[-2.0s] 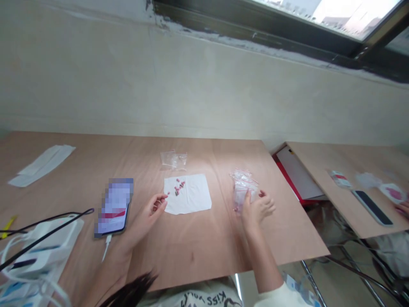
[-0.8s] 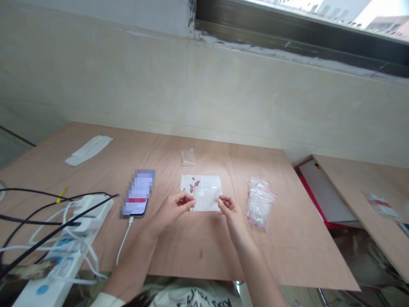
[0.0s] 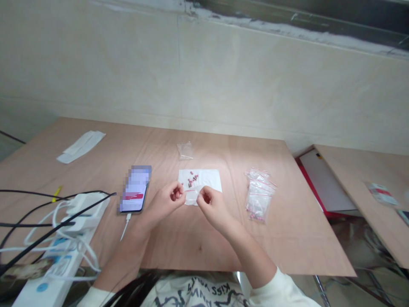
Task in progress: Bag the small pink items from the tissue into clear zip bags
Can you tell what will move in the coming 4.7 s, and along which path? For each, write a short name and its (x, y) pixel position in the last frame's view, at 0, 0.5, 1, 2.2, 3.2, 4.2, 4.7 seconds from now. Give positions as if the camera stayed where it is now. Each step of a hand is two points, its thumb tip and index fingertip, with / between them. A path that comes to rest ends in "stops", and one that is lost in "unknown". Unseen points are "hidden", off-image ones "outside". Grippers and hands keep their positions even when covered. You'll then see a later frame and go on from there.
clear zip bag: (191, 196) (187, 199) (178, 190) (181, 186) (177, 184) (176, 182) (180, 184)
left hand: (186, 195)/(184, 196) (190, 211)/(192, 190) (183, 198)/(182, 186) (184, 193)/(182, 182) stops
right hand: (199, 198)/(201, 203) (197, 195)/(197, 203) (201, 178)/(196, 178) (193, 179)/(192, 179) (195, 174)/(194, 175) (194, 165)/(192, 166) (196, 181)/(193, 178)

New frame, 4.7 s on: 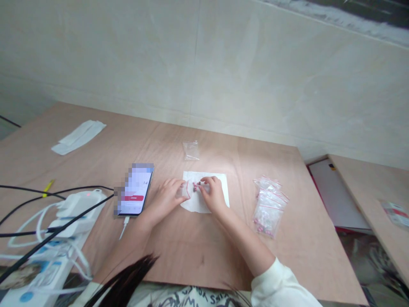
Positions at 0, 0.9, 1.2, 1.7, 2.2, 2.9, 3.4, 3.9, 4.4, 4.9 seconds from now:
clear zip bag: (185, 190) (184, 190) (187, 190) (193, 210) (200, 220) (204, 213) (206, 214) (270, 222) (270, 228) (270, 228)
clear zip bag: (191, 151) (191, 151) (191, 151) (191, 151) (191, 151) (191, 151) (191, 151) (191, 151) (189, 150) (197, 199)
small pink items: (199, 184) (199, 185) (198, 185) (188, 222) (198, 227) (204, 226) (208, 225) (263, 234) hidden hidden
left hand: (187, 197)/(186, 185) (188, 197)/(186, 185) (189, 198)/(188, 186) (192, 203)/(193, 198) (195, 215)/(193, 217) (205, 207)/(202, 212) (201, 207)/(202, 208) (186, 205)/(187, 205) (182, 206)/(186, 209) (184, 197)/(187, 192)
right hand: (201, 185)/(199, 182) (202, 185)/(200, 183) (202, 186)/(198, 186) (207, 207)/(204, 209) (211, 216)/(212, 220) (211, 208)/(214, 212) (217, 213)/(215, 216) (283, 219)/(290, 221) (189, 159)/(188, 151) (210, 199)/(207, 206)

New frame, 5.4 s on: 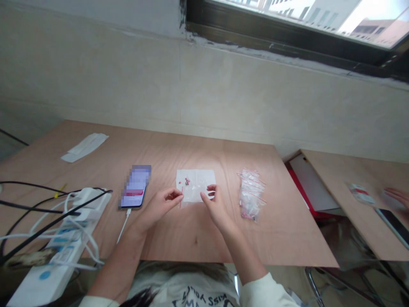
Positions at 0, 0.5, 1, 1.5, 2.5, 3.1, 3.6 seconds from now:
clear zip bag: (194, 194) (184, 184) (184, 184) (182, 183) (183, 192) stops
right hand: (203, 191)/(206, 189) (187, 190)/(187, 196) (184, 189)/(187, 194) (184, 191)/(185, 195) (184, 191)/(187, 194) (184, 191)/(185, 196) (185, 191)/(182, 197)

